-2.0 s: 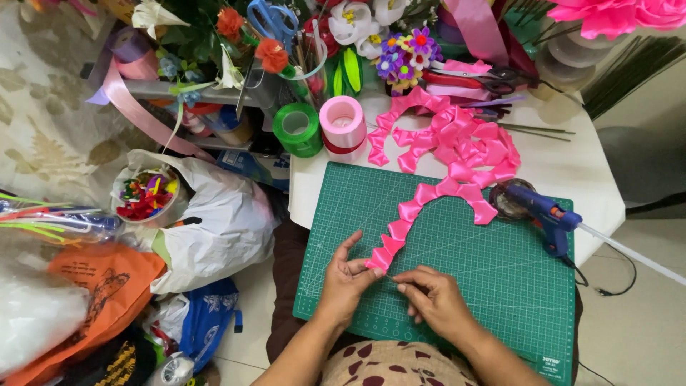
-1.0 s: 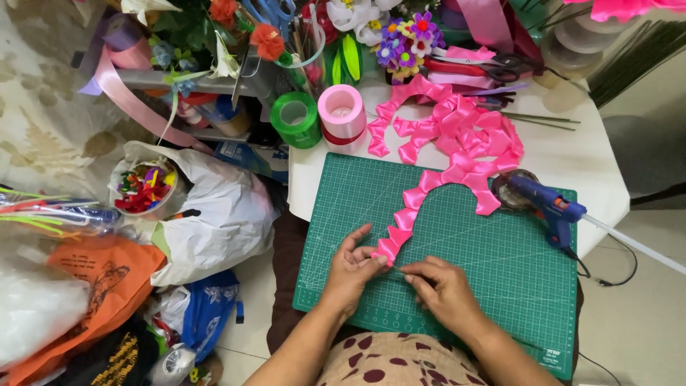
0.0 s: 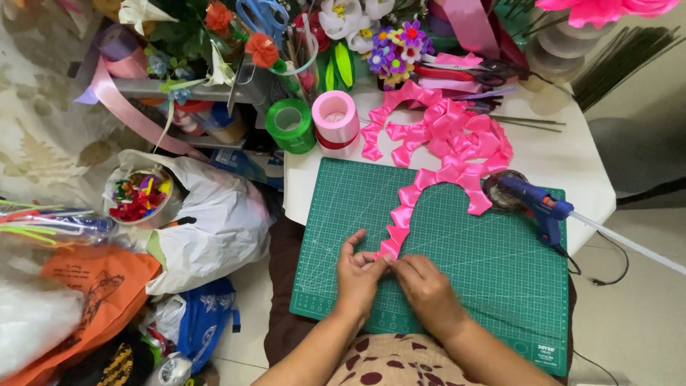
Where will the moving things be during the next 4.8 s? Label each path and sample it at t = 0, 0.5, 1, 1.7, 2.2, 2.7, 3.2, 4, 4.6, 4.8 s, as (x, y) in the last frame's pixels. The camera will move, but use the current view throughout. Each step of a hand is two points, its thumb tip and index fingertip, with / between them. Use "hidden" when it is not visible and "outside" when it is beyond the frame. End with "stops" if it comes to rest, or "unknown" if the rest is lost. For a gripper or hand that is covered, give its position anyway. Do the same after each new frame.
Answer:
pink satin ribbon petal strip: (411, 195) (413, 193) (418, 194) (422, 192) (428, 191) (423, 193) (420, 178) (415, 207) (417, 207) (423, 194)
thin green floral wire stem: (474, 306) (475, 305) (482, 308) hidden hidden (428, 297) (406, 264) (413, 262) (418, 261) (424, 271)
left hand: (389, 255)/(365, 231) (395, 248)/(373, 225) (402, 249)/(381, 224) (402, 244)/(376, 215) (405, 245)/(382, 218) (388, 234)/(362, 208) (380, 199)/(355, 172) (400, 198)/(381, 187) (409, 206)/(380, 177) (408, 205)/(377, 168)
right hand: (394, 270)/(392, 265) (401, 261)/(401, 261) (410, 254)/(411, 251) (413, 259)/(411, 244) (412, 258)/(413, 247) (413, 221)/(394, 224) (427, 184)/(420, 178) (407, 235)/(412, 231) (416, 242)/(418, 228) (445, 231)/(443, 233)

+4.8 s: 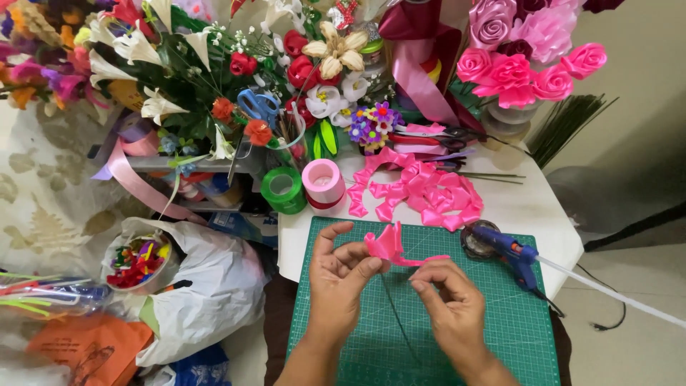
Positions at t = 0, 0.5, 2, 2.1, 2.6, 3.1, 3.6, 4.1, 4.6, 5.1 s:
pink satin ribbon petal strip: (392, 249) (390, 245) (387, 240) (387, 246) (385, 264) (397, 281) (399, 280) stops
thin green floral wire stem: (399, 320) (377, 296) (383, 304) (403, 309) (431, 304) (432, 319) (449, 324) (462, 325) (461, 321) (441, 323)
blue hot glue gun: (510, 249) (510, 249) (510, 249) (510, 249) (510, 249) (510, 249) (510, 249) (507, 244) (515, 277) (452, 309)
left hand: (379, 259)/(352, 228) (378, 241)/(361, 201) (377, 228)/(359, 207) (376, 226)/(357, 207) (352, 236)/(364, 231) (385, 278)/(380, 287) (385, 272)/(379, 281) (380, 295)/(389, 261) (387, 287)/(390, 255) (390, 289)/(389, 256)
right hand: (415, 280)/(414, 283) (449, 234)/(438, 259) (419, 290)/(413, 276) (395, 311)/(395, 285) (430, 313)/(421, 303) (444, 331)/(434, 320) (507, 284)/(530, 278) (501, 257)/(513, 248) (502, 291)/(512, 281) (447, 323)/(451, 317)

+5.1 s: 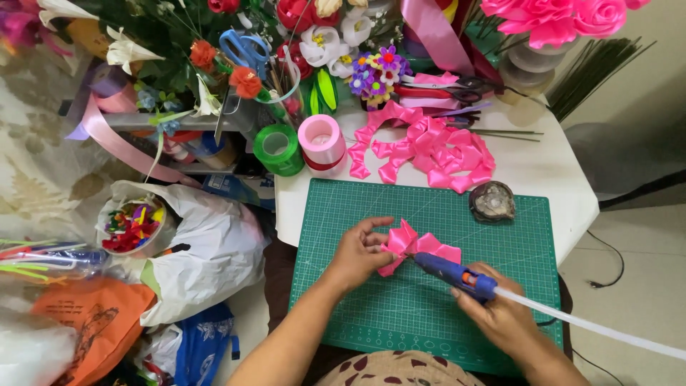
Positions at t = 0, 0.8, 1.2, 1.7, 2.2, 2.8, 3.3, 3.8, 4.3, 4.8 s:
blue hot glue gun: (461, 277) (455, 275) (456, 276) (464, 271) (467, 267) (523, 201) (521, 206) (523, 206) (514, 217) (516, 219)
left hand: (395, 256)/(394, 222) (400, 261)/(398, 224) (400, 261)/(400, 222) (398, 263)/(399, 222) (398, 264)/(400, 223) (389, 257)/(386, 218) (386, 253)/(382, 214) stops
right hand: (454, 290)/(458, 284) (449, 290)/(453, 289) (450, 288)/(454, 288) (457, 284)/(464, 286) (460, 281)/(465, 279) (514, 210)/(520, 202) (514, 221)/(528, 212) (527, 225)/(535, 225) (512, 239)/(513, 229) (509, 248)/(529, 238)

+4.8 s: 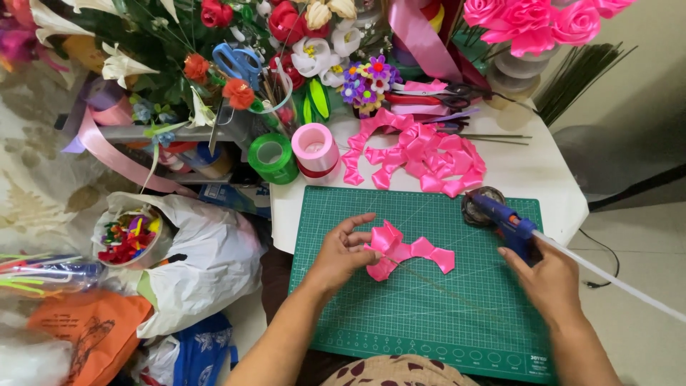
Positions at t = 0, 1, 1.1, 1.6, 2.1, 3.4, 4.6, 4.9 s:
thin green floral wire stem: (450, 292) (458, 306) (458, 309) (458, 318) stops
left hand: (378, 255)/(375, 217) (388, 275)/(392, 236) (388, 257)/(397, 240) (395, 268)/(410, 241) (393, 270)/(411, 241) (400, 282)/(399, 275) (398, 282)/(397, 281) (398, 284)/(397, 282)
right hand: (502, 249)/(522, 239) (426, 304)/(421, 291) (427, 307)/(422, 295) (426, 315)/(422, 303) (426, 313)/(420, 303) (426, 314)/(419, 306) (424, 308)/(416, 303) (425, 307)/(415, 304)

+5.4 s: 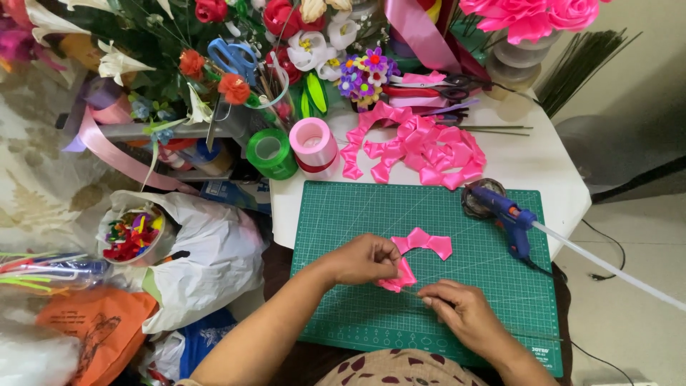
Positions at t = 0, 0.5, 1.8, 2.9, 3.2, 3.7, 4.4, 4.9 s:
thin green floral wire stem: (461, 309) (462, 309) (453, 316) (449, 320) (448, 321) (449, 323) (449, 325) (445, 328)
left hand: (401, 275)/(397, 275) (395, 270)/(398, 268) (403, 297)/(391, 234) (407, 285)/(382, 239) (409, 285)/(379, 241) (412, 292)/(374, 235) (410, 287)/(376, 232) (405, 286)/(369, 230)

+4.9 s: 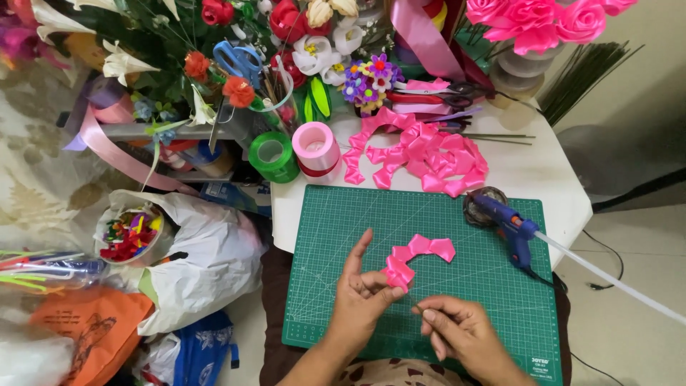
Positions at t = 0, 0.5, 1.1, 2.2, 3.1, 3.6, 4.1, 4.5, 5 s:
pink satin ribbon petal strip: (404, 257) (404, 253) (417, 254) (427, 253) (422, 242) (418, 238) (403, 208) (400, 215) (403, 215)
thin green floral wire stem: (442, 332) (430, 324) (419, 308) (423, 299) (420, 301) (423, 301) (423, 308) stops
blue hot glue gun: (509, 221) (509, 221) (509, 221) (509, 221) (509, 221) (509, 221) (509, 221) (512, 219) (465, 274)
left hand: (403, 289)/(368, 233) (393, 277)/(365, 232) (392, 273)/(364, 230) (408, 264)/(375, 222) (406, 263)/(374, 221) (395, 252)/(371, 219) (377, 242)/(353, 219) stops
right hand: (427, 312)/(412, 309) (422, 297)/(406, 285) (406, 262)/(407, 252) (414, 268)/(412, 256) (413, 251)/(412, 236) (416, 250)/(413, 234) (516, 261)/(548, 246) (506, 230)/(517, 228) (460, 295)/(470, 271)

